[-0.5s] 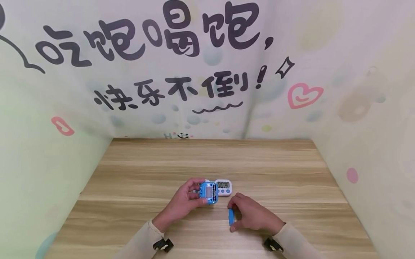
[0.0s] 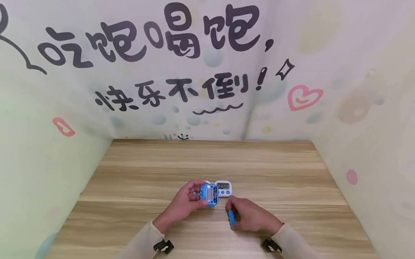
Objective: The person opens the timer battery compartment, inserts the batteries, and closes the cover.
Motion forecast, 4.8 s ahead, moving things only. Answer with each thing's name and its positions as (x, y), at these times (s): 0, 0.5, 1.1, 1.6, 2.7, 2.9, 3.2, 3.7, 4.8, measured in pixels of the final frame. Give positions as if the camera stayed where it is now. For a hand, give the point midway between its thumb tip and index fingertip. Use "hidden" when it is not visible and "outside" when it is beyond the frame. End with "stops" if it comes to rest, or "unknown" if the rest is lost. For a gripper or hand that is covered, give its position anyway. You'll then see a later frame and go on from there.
blue digital timer: (209, 194) (207, 195) (209, 196) (212, 198) (214, 199) (214, 199) (213, 199) (210, 191) (205, 186)
blue battery cover: (231, 217) (229, 206) (221, 198) (222, 200) (221, 199) (221, 199) (221, 200) (217, 190) hidden
left hand: (207, 192) (205, 192) (207, 193) (210, 195) (210, 195) (210, 195) (210, 196) (207, 190) (199, 186)
right hand: (229, 218) (227, 208) (220, 194) (220, 194) (218, 194) (218, 193) (217, 195) (215, 192) (209, 189)

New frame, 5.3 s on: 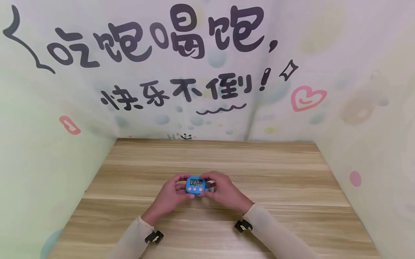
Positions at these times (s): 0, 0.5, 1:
blue digital timer: (196, 185) (186, 185) (184, 186)
left hand: (192, 185) (183, 185) (180, 187)
right hand: (199, 186) (189, 185) (187, 186)

